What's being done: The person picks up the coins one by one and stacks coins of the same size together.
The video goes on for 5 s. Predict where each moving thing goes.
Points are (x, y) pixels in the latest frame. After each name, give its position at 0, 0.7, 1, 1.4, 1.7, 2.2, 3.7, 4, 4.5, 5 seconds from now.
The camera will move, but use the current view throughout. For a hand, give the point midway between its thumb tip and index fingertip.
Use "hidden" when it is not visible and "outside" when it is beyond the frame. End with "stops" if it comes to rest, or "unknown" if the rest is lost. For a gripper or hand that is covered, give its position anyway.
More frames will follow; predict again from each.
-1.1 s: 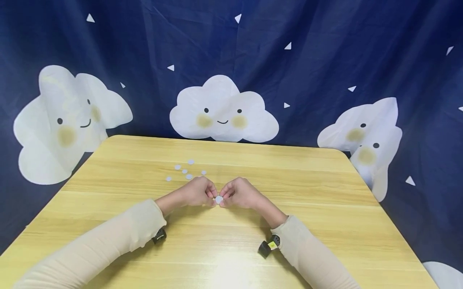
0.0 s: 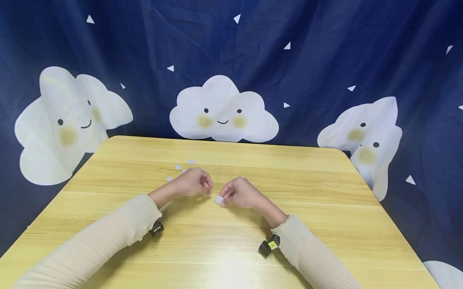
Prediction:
left hand: (209, 191) (194, 167) (188, 161) (188, 160) (189, 160) (191, 160) (191, 163) (191, 162) (192, 156) (196, 160)

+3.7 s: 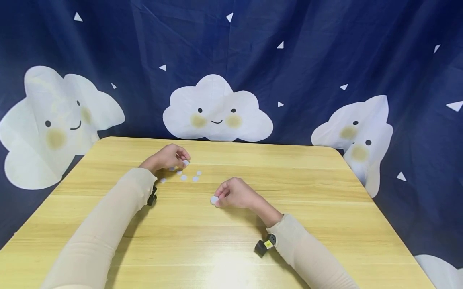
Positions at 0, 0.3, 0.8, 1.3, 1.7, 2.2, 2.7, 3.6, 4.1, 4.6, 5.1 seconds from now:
large silver coin: (186, 162) (186, 161) (186, 159) (193, 161) (198, 169) (199, 179) (200, 189) (209, 199) (213, 199) stops
left hand: (185, 164) (185, 163) (186, 157) (191, 160) (195, 168) (196, 179) (196, 188) (207, 197) (210, 198) (210, 199) (210, 203)

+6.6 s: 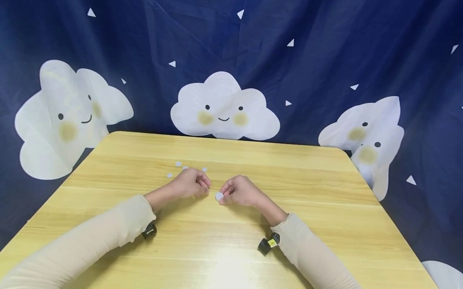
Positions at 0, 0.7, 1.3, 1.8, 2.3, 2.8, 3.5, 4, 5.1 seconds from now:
medium silver coin: hidden hidden (190, 174) (193, 180) (194, 187) (196, 192) (199, 196) stops
left hand: (206, 190) (190, 174) (189, 175) (190, 182) (191, 189) (193, 195) stops
right hand: (219, 201) (219, 200) (218, 200) (219, 200) (218, 200) (218, 200) (218, 200) (219, 200) (219, 191)

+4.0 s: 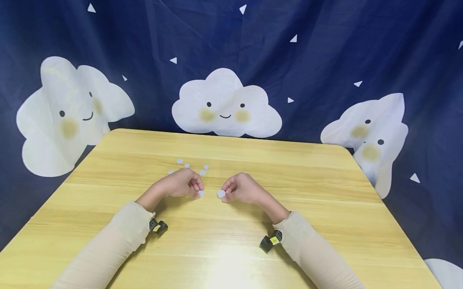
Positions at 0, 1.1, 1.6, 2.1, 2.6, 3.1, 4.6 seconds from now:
right hand: (221, 198) (220, 189) (212, 174) (204, 170) (202, 173) (201, 175) (209, 174)

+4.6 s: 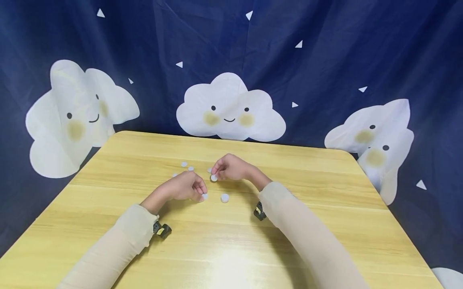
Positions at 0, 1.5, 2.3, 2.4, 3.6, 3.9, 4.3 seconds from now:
medium silver coin: (213, 178) (210, 192) (205, 196) stops
left hand: (201, 198) (201, 199) (198, 200) (198, 200) (197, 200) (192, 193) (181, 175)
right hand: (213, 177) (210, 190) (206, 194) (206, 193) (204, 199) stops

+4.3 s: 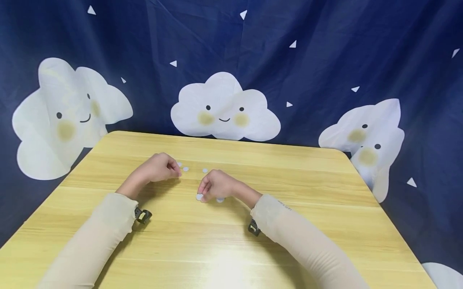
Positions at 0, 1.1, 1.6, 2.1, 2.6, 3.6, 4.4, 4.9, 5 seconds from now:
medium silver coin: (179, 165) (180, 164) (178, 165) (177, 163) (175, 168) (187, 188) (197, 195) stops
left hand: (176, 176) (176, 164) (174, 166) (172, 164) (170, 167) (182, 187) (192, 195) stops

